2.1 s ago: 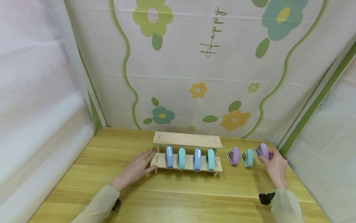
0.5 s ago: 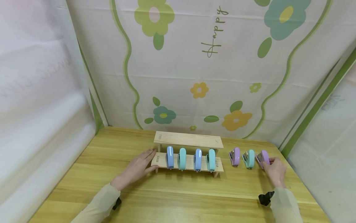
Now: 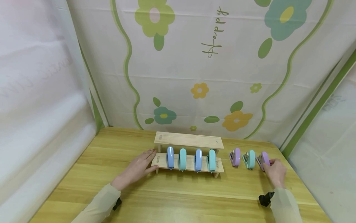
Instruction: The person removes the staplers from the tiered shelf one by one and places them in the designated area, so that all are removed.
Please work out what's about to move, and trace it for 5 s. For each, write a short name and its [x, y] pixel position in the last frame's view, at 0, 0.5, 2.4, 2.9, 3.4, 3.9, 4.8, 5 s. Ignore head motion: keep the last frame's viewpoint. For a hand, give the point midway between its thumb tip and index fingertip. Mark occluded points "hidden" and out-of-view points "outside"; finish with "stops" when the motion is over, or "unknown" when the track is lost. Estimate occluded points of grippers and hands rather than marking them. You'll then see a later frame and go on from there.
right hand: [270, 165] [269, 166] [262, 160] [247, 160] [231, 162] [217, 164] [211, 162] [210, 163]

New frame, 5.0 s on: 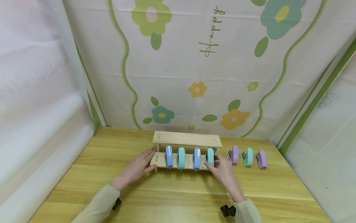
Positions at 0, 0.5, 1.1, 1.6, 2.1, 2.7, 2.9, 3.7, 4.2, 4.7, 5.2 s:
mint green stapler: [210, 158] [210, 158] [210, 158] [216, 158] [224, 162] [235, 168] [237, 170] [240, 176] stops
right hand: [209, 161] [209, 162] [211, 162] [217, 162] [226, 166] [237, 172] [240, 174] [243, 180] stops

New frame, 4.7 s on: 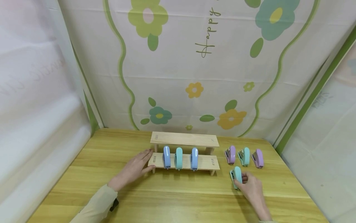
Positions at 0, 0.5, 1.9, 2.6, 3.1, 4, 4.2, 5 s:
right hand: [239, 182] [239, 181] [231, 168] [210, 164] [200, 163] [193, 163] stops

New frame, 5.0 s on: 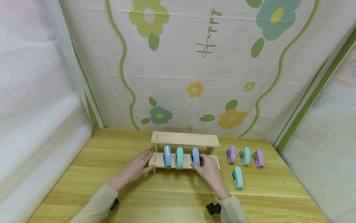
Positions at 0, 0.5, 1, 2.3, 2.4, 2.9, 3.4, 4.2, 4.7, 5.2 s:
blue stapler: [195, 158] [196, 159] [199, 160] [219, 162] [222, 162] [238, 167] [249, 170] [254, 175] [254, 177] [254, 179]
right hand: [194, 163] [195, 162] [200, 164] [222, 166] [225, 167] [240, 171] [251, 175] [257, 179] [258, 182] [257, 183]

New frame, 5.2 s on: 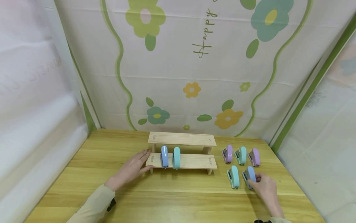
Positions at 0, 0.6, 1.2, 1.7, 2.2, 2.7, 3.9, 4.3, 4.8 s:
right hand: [254, 181] [253, 182] [254, 181] [255, 177] [247, 168] [227, 162] [184, 161] [177, 162] [175, 162]

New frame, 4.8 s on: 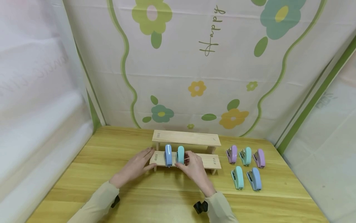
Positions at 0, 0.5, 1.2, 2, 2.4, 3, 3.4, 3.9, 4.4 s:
mint green stapler: [180, 156] [181, 156] [183, 156] [199, 156] [214, 156] [240, 159] [257, 164] [266, 168] [270, 172]
right hand: [178, 161] [181, 161] [183, 161] [201, 161] [217, 161] [243, 165] [259, 170] [270, 175] [274, 177]

